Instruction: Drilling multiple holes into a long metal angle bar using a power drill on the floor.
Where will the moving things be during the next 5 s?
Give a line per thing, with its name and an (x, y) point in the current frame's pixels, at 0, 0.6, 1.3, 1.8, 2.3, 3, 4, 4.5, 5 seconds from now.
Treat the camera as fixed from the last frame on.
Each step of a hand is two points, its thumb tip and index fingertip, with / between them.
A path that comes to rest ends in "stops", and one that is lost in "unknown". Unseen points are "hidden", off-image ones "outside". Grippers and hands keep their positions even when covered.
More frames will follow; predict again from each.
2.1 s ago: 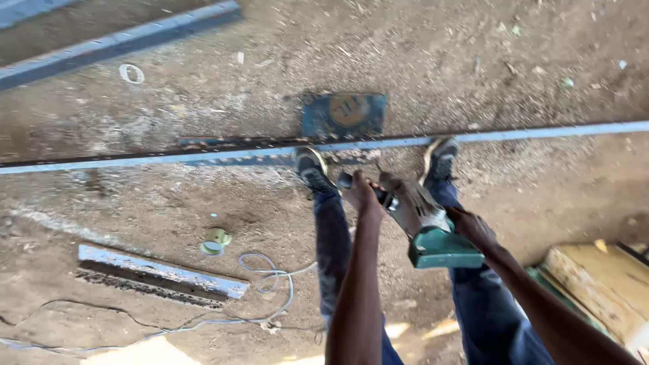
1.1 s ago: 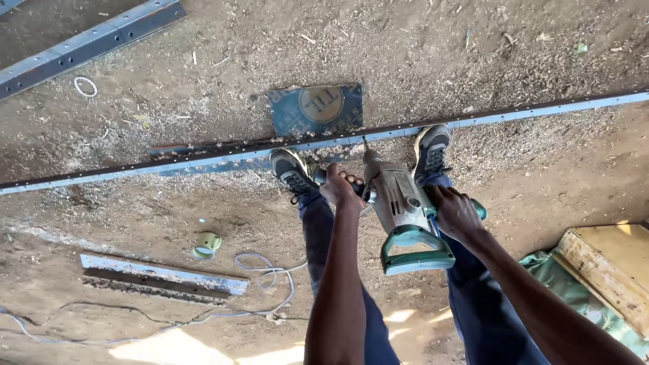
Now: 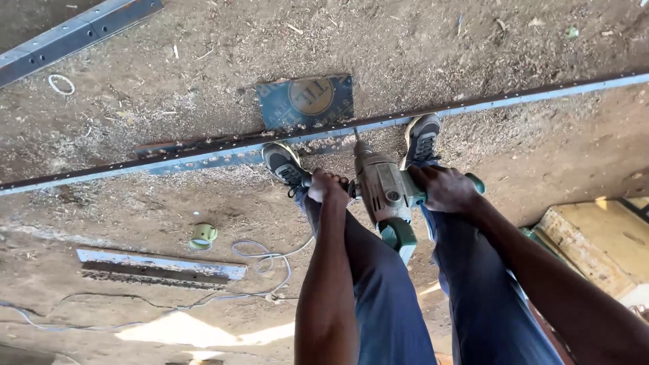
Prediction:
green and grey power drill: (385, 193) (385, 191) (390, 190) (384, 189) (382, 188) (387, 185) (407, 235) (374, 200) (370, 196)
left hand: (320, 176)/(320, 181) (319, 177)/(322, 180) (321, 169)/(333, 178) (312, 172)/(323, 181) (309, 174)/(320, 183) (314, 171)/(325, 181) (334, 215)/(326, 224) (302, 191)/(300, 195) (298, 188)/(294, 195)
right hand: (435, 193)/(410, 168) (427, 190)/(411, 166) (436, 196)/(418, 166) (429, 192)/(410, 162) (430, 191)/(405, 160) (433, 184)/(411, 159) (463, 250)/(437, 205) (416, 196)/(391, 174) (413, 197)/(395, 169)

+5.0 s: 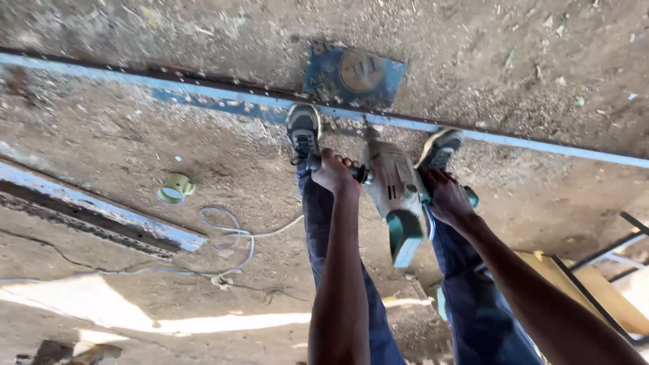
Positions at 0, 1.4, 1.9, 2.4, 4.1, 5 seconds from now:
green and grey power drill: (396, 186) (393, 185) (387, 182) (385, 184) (380, 173) (386, 197)
left hand: (333, 155)/(327, 162) (326, 159)/(329, 163) (327, 154)/(325, 160) (315, 157)/(322, 158) (332, 164)/(328, 159) (315, 159)/(315, 165)
right hand: (426, 200)/(418, 169) (436, 185)/(420, 161) (430, 188)/(415, 168) (427, 187)/(413, 164) (427, 185)/(418, 163) (426, 214)/(411, 183)

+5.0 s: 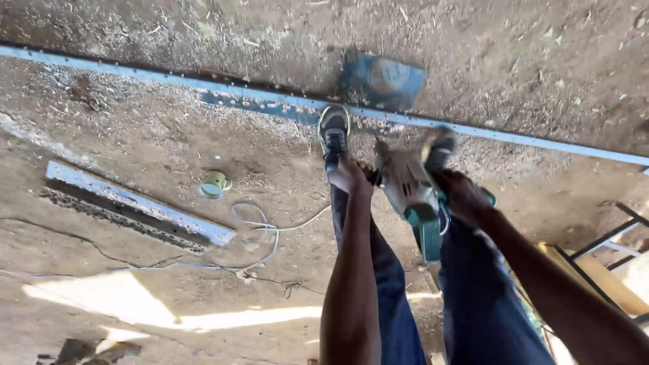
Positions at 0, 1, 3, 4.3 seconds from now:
green and grey power drill: (409, 186) (395, 167) (393, 174) (394, 168)
left hand: (348, 153)/(348, 159) (339, 134)/(337, 138) (340, 149)/(344, 157) (327, 166)/(336, 152)
right hand: (442, 200)/(429, 174) (423, 178)/(413, 154) (414, 181)/(417, 153) (419, 178)/(420, 146)

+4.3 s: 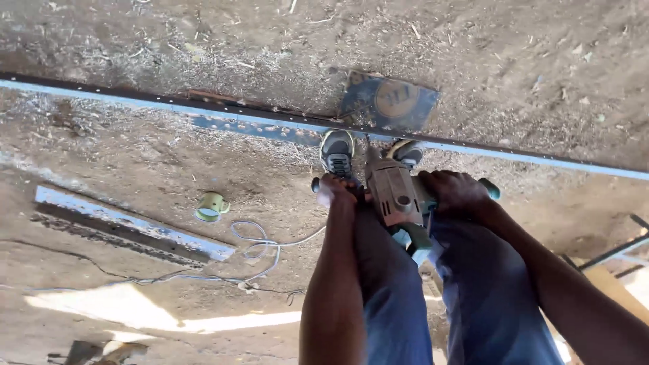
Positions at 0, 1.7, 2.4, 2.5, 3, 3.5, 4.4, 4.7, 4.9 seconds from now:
green and grey power drill: (396, 197) (399, 189) (404, 205) (405, 212) (388, 205) (379, 196) (377, 200) (379, 196) (383, 194)
left hand: (324, 190)/(333, 177) (329, 178)/(338, 176) (329, 175)/(339, 180) (340, 186)/(343, 190) (326, 178)/(325, 184) (319, 165)/(317, 172) stops
right hand: (422, 212)/(423, 175) (436, 198)/(424, 166) (436, 216)/(423, 186) (447, 232)/(433, 195) (427, 216)/(405, 189) (418, 202)/(394, 179) stops

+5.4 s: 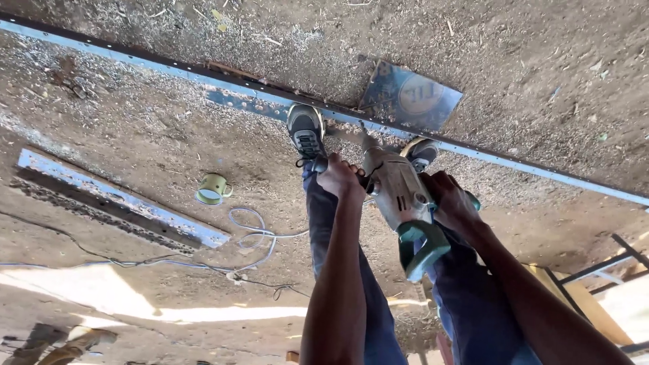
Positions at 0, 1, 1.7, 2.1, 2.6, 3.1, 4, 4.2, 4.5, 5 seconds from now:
green and grey power drill: (401, 196) (403, 191) (394, 196) (385, 187) (391, 185) (387, 182) (395, 182) (382, 184) (387, 173) (376, 181)
left hand: (343, 157)/(340, 160) (341, 157)/(341, 160) (330, 159)/(329, 164) (327, 156)/(334, 157) (328, 156)/(332, 160) (340, 160)/(333, 166) (324, 154)/(329, 156) (320, 146)/(330, 150) (312, 133)/(329, 141) (323, 151)/(322, 158)
right hand: (430, 202)/(420, 177) (432, 202)/(420, 177) (440, 198)/(419, 171) (428, 204)/(419, 174) (424, 206)/(414, 166) (415, 204)/(414, 165) (425, 202)/(420, 169) (420, 201)/(416, 169) (426, 190)/(415, 161) (417, 205)/(410, 173)

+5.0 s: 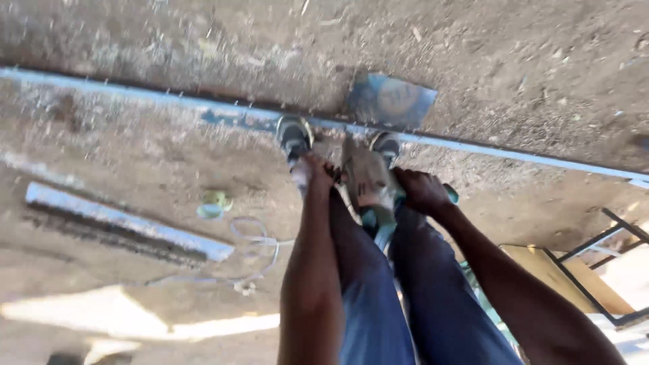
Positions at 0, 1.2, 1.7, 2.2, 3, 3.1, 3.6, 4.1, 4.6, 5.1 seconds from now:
green and grey power drill: (368, 182) (381, 191) (379, 194) (388, 194) (373, 188) (370, 187) (366, 183) (356, 184) (350, 175) (351, 179)
left hand: (317, 160)/(316, 166) (326, 153)/(327, 159) (308, 179)/(319, 173) (340, 168)/(327, 169) (312, 156)/(314, 162) (311, 152)/(315, 158) (310, 149)/(306, 153) (293, 154)/(293, 157) stops
right hand: (407, 202)/(398, 173) (412, 209)/(402, 181) (408, 209)/(404, 181) (409, 202)/(408, 179) (408, 199)/(392, 173) (406, 197)/(390, 173) (403, 198)/(383, 167) (401, 194)/(382, 166) (390, 194)/(378, 170) (388, 192)/(377, 168)

